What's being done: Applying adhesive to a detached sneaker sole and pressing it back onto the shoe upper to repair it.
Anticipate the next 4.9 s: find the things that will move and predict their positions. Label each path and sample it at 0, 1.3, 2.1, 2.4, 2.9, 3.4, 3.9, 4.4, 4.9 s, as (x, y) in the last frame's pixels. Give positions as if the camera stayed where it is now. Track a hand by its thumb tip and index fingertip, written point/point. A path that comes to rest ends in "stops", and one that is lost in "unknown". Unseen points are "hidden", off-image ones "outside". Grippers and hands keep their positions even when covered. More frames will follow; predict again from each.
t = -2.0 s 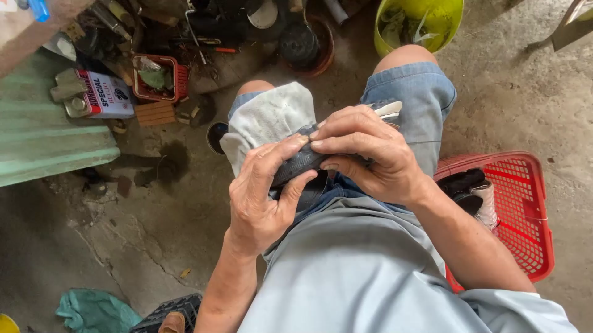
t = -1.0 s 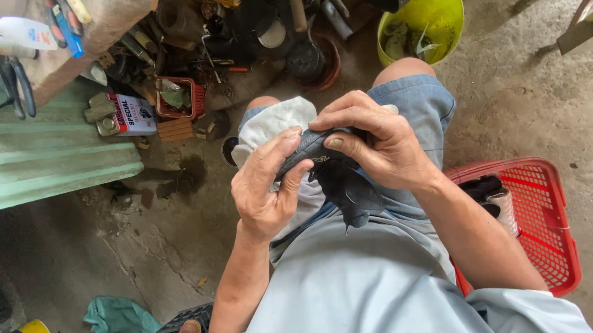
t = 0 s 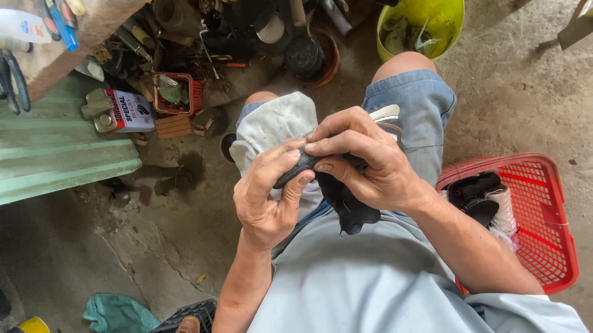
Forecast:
black sneaker: (337, 168) (335, 167) (341, 164) (344, 163) (341, 163) (332, 147) (331, 153) (336, 156) (337, 159)
left hand: (307, 173)/(296, 156) (302, 179)/(296, 162) (315, 179)/(299, 159) (320, 170)/(306, 154) (314, 170)/(305, 154) (283, 162)/(273, 148) (308, 173)/(297, 160) (320, 173)/(311, 157) (326, 170)/(304, 149)
right hand: (321, 163)/(310, 148) (331, 168)/(312, 141) (332, 160)/(321, 139) (333, 158)/(321, 135) (331, 162)/(318, 135) (396, 117)/(393, 102) (340, 165)/(340, 137) (331, 171)/(322, 148) (338, 158)/(330, 132)

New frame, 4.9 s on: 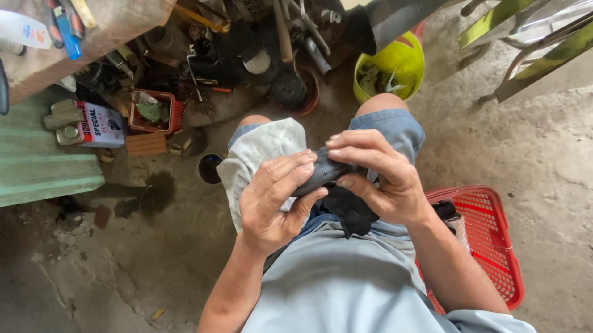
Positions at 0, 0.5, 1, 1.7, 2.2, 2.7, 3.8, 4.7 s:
black sneaker: (338, 178) (341, 180) (336, 180) (335, 218) (353, 197) (362, 201) (343, 213) (311, 212)
left hand: (327, 187)/(312, 166) (325, 177)/(312, 158) (310, 182)/(290, 145) (312, 211)/(305, 184) (325, 205)/(310, 166) (329, 207)/(326, 171) (321, 198)/(315, 180) (266, 204)/(261, 183)
right hand: (337, 177)/(331, 153) (327, 164)/(323, 147) (340, 150)/(331, 126) (326, 192)/(317, 175) (366, 156)/(355, 143) (387, 150)/(401, 103) (327, 190)/(323, 176) (323, 170)/(310, 146)

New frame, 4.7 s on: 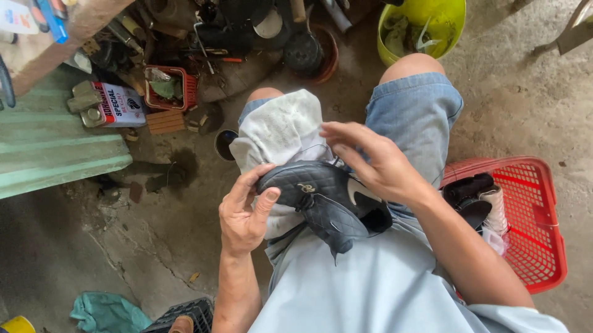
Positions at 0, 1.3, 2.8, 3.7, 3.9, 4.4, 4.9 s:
black sneaker: (324, 196) (319, 198) (325, 213) (335, 203) (335, 206) (336, 210) (329, 207)
stained white cloth: (280, 137) (240, 153) (260, 154) stops
left hand: (275, 189)/(269, 166) (273, 179)/(266, 161) (305, 210)/(287, 183) (314, 188)/(293, 168) (306, 197)/(291, 169) (21, 67)/outside (20, 21)/(47, 47)
right hand: (336, 150)/(322, 123) (287, 161)/(274, 156) (315, 204)/(300, 171) (317, 175)/(302, 160) (316, 179)/(298, 165) (321, 186)/(310, 162) (315, 188)/(305, 162)

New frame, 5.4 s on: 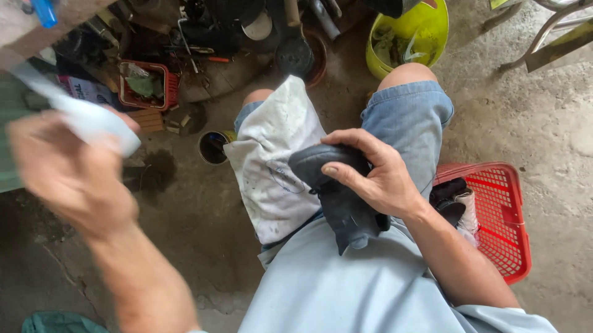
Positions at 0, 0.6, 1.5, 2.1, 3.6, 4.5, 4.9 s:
black sneaker: (338, 190) (334, 185) (326, 190) (322, 188) (323, 190) (324, 186) (325, 185)
white glue bottle with thin nozzle: (97, 125) (241, 209) (240, 204) (230, 204) (211, 209) (208, 207) (213, 202)
left hand: (99, 128)/(74, 120) (242, 216)/(228, 201) (243, 205)/(231, 191) (235, 205)/(224, 191) (213, 210)/(202, 197) (213, 206)/(203, 195) (216, 202)/(206, 190)
right hand: (327, 167)/(328, 141) (324, 164)/(327, 137) (309, 174)/(313, 146) (307, 172)/(311, 146) (311, 171)/(304, 145) (312, 166)/(308, 138) (311, 161)/(305, 135)

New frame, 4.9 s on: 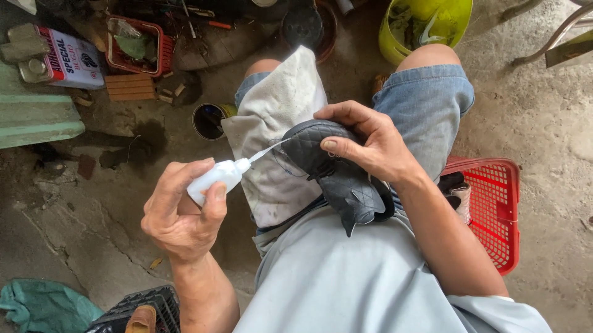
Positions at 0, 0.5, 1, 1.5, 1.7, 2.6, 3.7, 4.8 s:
black sneaker: (337, 170) (336, 170) (324, 171) (318, 170) (319, 170) (350, 172) (362, 172) (388, 185)
white glue bottle with thin nozzle: (217, 180) (220, 177) (217, 182) (223, 177) (222, 175) (158, 136) outside outside
left hand: (220, 181)/(209, 166) (226, 173)/(214, 162) (222, 179)/(211, 166) (230, 173)/(220, 161) (228, 171)/(218, 158) (158, 150)/(150, 124) outside (365, 161)/(354, 137)
right hand: (324, 143)/(319, 114) (321, 145)/(318, 115) (307, 159)/(310, 119) (305, 161)/(308, 119) (306, 161)/(307, 119) (347, 145)/(338, 110) (360, 151)/(353, 119) (367, 157)/(367, 132)

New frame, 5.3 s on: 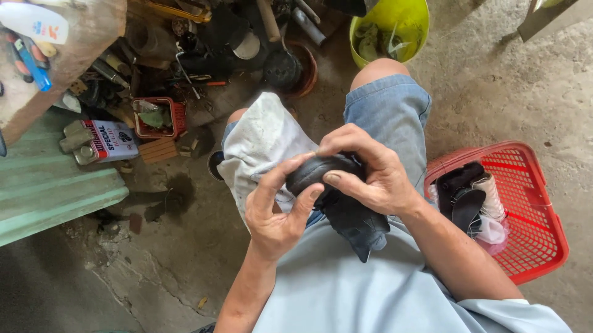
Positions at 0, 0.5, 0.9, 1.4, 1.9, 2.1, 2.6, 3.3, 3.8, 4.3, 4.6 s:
black sneaker: (341, 196) (347, 202) (348, 195) (360, 204) (343, 198) (349, 204) (349, 215) (356, 206) (362, 204) (356, 207) (346, 219)
left hand: (321, 184)/(299, 160) (328, 184)/(312, 166) (323, 180)/(307, 162) unknown
right hand: (328, 175)/(321, 149) (326, 174)/(317, 161) (327, 171)/(317, 153) (333, 173)/(321, 155) (335, 174)/(323, 158) (336, 176)/(321, 157) (335, 176)/(319, 164) (340, 167)/(325, 153) (343, 165)/(329, 151) (332, 182)/(321, 161) (320, 195)/(312, 175)

